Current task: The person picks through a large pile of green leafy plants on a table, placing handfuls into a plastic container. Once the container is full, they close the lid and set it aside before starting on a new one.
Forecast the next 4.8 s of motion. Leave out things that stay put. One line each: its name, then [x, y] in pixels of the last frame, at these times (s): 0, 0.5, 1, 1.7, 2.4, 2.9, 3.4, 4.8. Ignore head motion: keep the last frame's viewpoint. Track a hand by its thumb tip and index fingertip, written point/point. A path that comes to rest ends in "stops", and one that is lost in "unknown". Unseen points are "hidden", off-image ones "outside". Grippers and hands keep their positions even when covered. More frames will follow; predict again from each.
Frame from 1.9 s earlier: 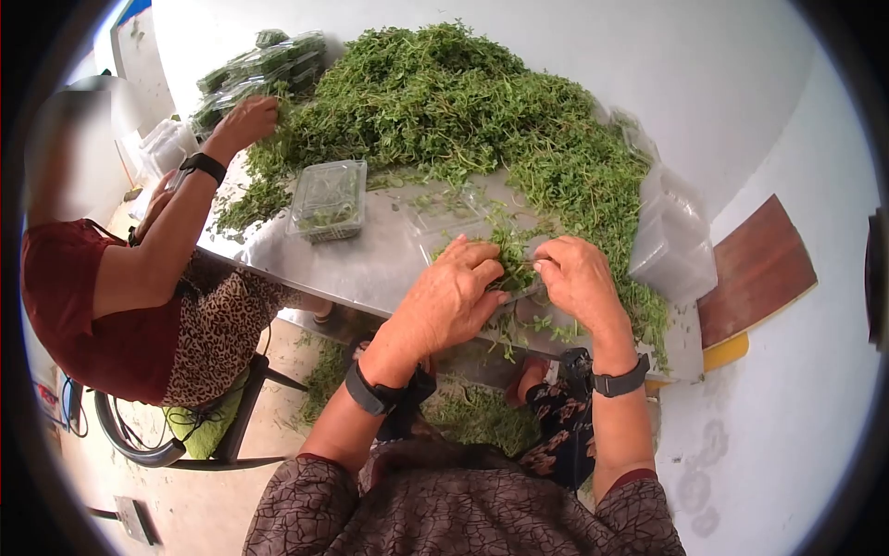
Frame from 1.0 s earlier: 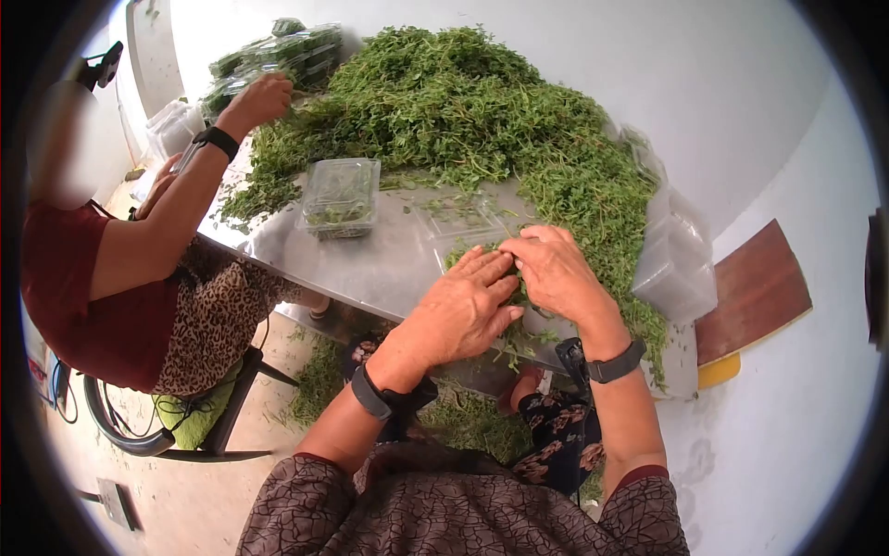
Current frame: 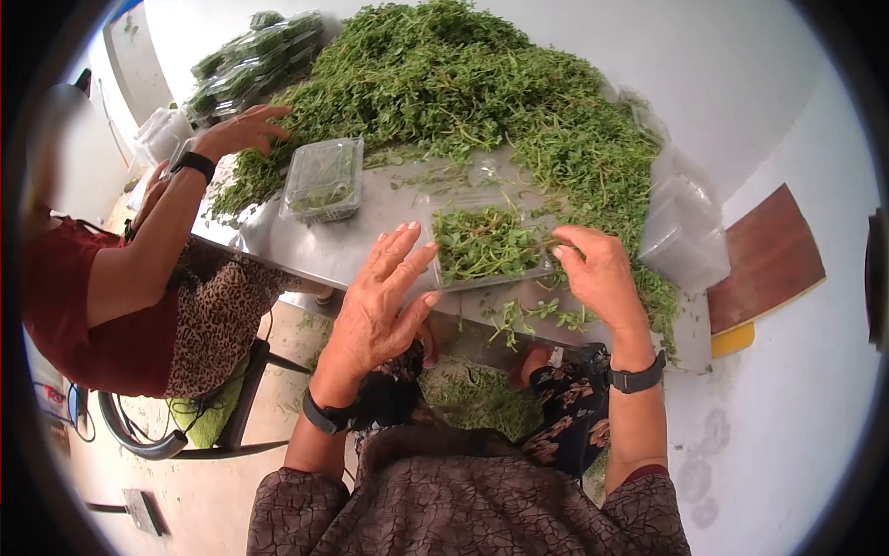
left hand: [427, 294]/[434, 248] [436, 291]/[452, 257] [514, 273]/[514, 237] [513, 275]/[515, 240] unknown
right hand: [559, 251]/[557, 233] [556, 249]/[556, 241] [549, 250]/[555, 240] [541, 247]/[544, 247] [541, 247]/[548, 241] [599, 232]/[599, 230] [559, 227]/[556, 230] [553, 221]/[546, 210]

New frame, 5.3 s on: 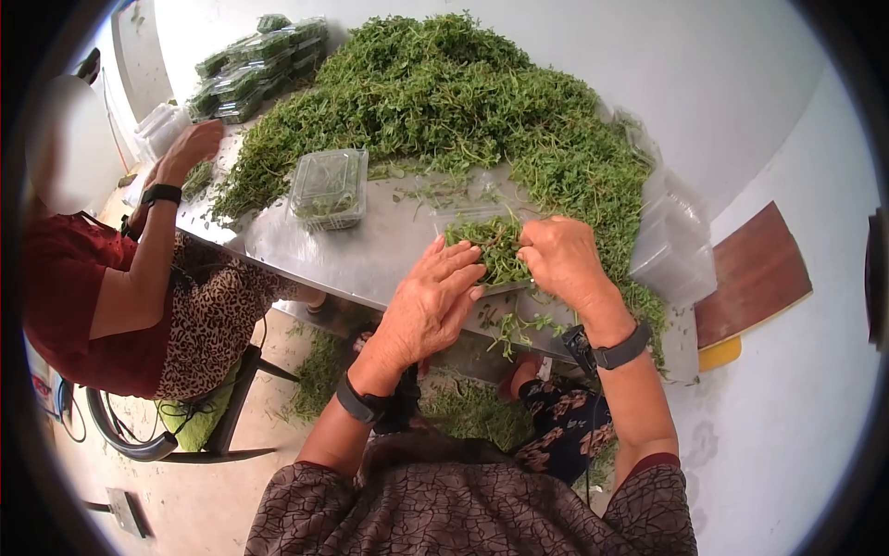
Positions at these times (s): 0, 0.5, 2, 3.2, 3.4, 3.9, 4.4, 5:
clear plastic clamshell container of greens: [490, 253] [494, 252] [486, 242] [485, 238] [483, 234] [489, 235] [484, 230] [493, 238]
left hand: [471, 290]/[482, 268] [464, 293]/[474, 264] [449, 238]/[436, 206] [448, 240]/[453, 210] [440, 243]/[431, 216] [500, 280]/[497, 249] [480, 270]/[484, 257] [474, 254]/[463, 210]
right hand: [527, 252]/[533, 243] [537, 253]/[534, 238] [499, 304]/[503, 290] [564, 308]/[567, 290] [581, 312]/[593, 296] [589, 302]/[607, 285] [587, 329]/[595, 313] [573, 341]/[581, 324]

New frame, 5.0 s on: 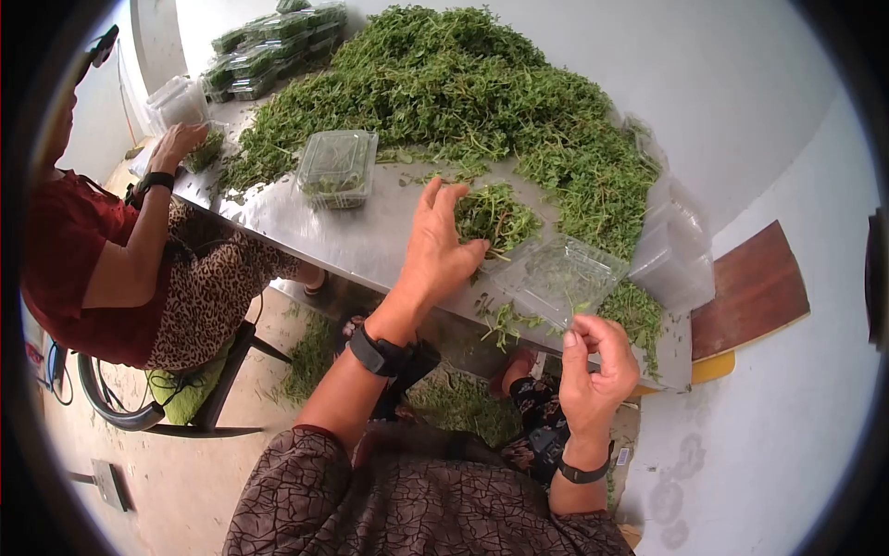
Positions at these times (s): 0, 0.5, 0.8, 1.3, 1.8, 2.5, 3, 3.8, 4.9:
clear plastic clamshell container of greens: [496, 225] [504, 228] [497, 218] [496, 227] [493, 226] [504, 220] [513, 221] [506, 228] [520, 255]
left hand: [476, 242]/[469, 197] [479, 249]/[484, 194] [472, 241]/[460, 189] [457, 246]/[443, 200] [461, 252]/[444, 208] [459, 235]/[452, 220] [459, 244]/[461, 237] [468, 237]/[454, 187] [466, 250]/[477, 226]
right hand: [569, 334]/[578, 317] [554, 288]/[565, 248] [511, 265]/[513, 227] [515, 267]/[516, 235] [514, 263]/[517, 232] [547, 229]/[558, 212] [562, 251]/[566, 238] [551, 225]/[547, 225] [569, 241]/[575, 219]

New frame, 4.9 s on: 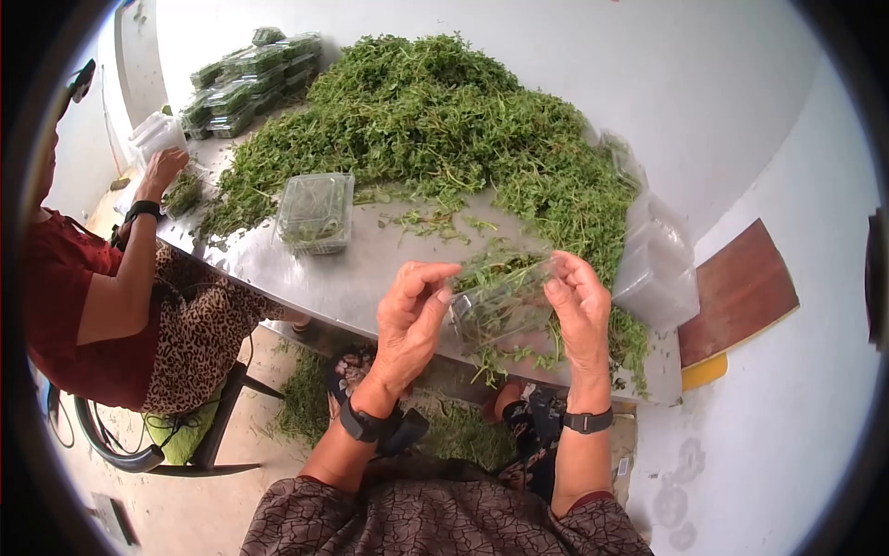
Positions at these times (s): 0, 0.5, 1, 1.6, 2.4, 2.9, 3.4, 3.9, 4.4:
clear plastic clamshell container of greens: [500, 295] [505, 298] [508, 305] [510, 320] [507, 372] [511, 390] [506, 407] [489, 433] [507, 375]
left hand: [447, 294]/[456, 271] [453, 302]/[463, 277] [461, 300]/[465, 279] [451, 301]/[458, 287] [441, 357]/[447, 342] [450, 384]/[459, 361] [446, 401]/[456, 384] [431, 413]/[437, 398] [452, 354]/[466, 344]
right hand: [548, 278]/[553, 253] [550, 278]/[552, 261] [549, 285]/[555, 270] [570, 305]/[562, 295] [566, 375]/[569, 358] [571, 386]/[580, 375] [568, 404]/[579, 387] [557, 425]/[556, 410] [575, 378]/[575, 362]

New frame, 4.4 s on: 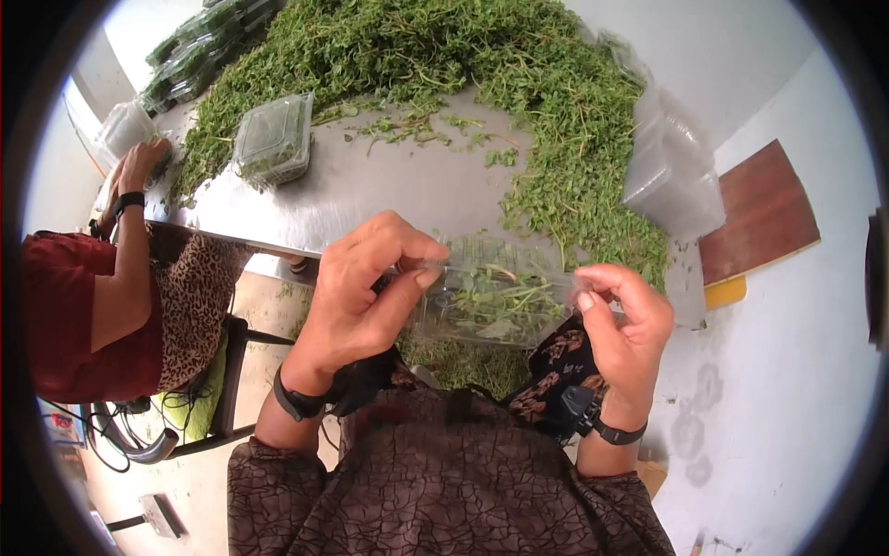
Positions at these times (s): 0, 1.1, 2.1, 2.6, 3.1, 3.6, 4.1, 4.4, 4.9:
clear plastic clamshell container of greens: [496, 295] [503, 247] [503, 248] [505, 249] [505, 249] [504, 249] [507, 250] [506, 249] [511, 239]
left hand: [423, 272]/[436, 257] [423, 228]/[449, 202] [416, 232]/[436, 213] [414, 231]/[431, 217] [415, 232]/[429, 220] [414, 232]/[432, 220] [418, 229]/[434, 219] [422, 225]/[437, 217] [434, 229]/[433, 186]
right hand: [583, 296]/[582, 276] [584, 246]/[583, 231] [584, 240]/[585, 230] [586, 239]/[585, 232] [585, 243]/[585, 226] [585, 242]/[587, 231] [585, 240]/[586, 229] [583, 237]/[584, 227] [584, 214]/[586, 203]

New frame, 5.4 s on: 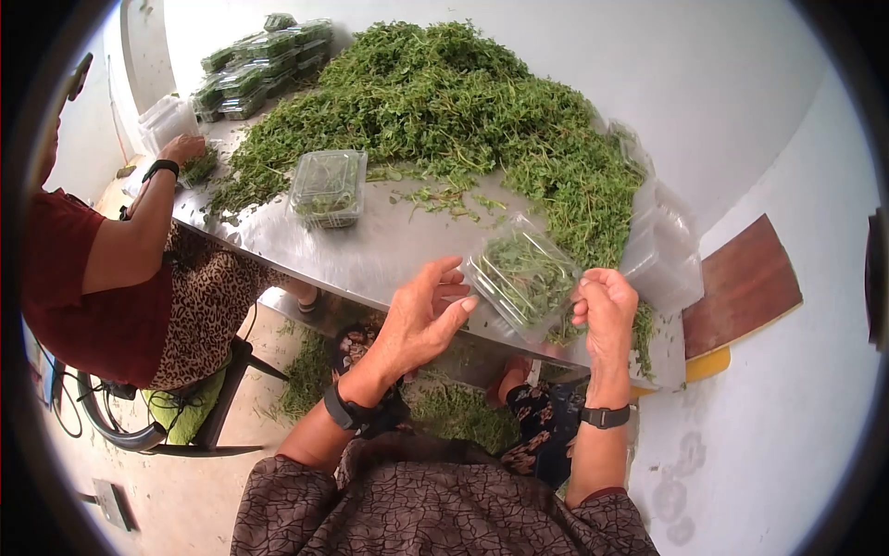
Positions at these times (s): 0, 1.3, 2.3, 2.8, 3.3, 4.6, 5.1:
clear plastic clamshell container of greens: [522, 277] [501, 270] [344, 144] [321, 160] stops
left hand: [470, 301]/[457, 262] [482, 294]/[457, 248] [292, 173]/[285, 144] [278, 174]/[271, 158] [275, 178]/[247, 163] [447, 275]/[446, 263] [447, 275]/[446, 265]
right hand: [582, 277]/[581, 274] [550, 308]/[542, 294] [538, 322]/[530, 309] [532, 327]/[524, 312] [527, 329]/[521, 312] [663, 265]/[662, 262] [669, 256]/[670, 253]

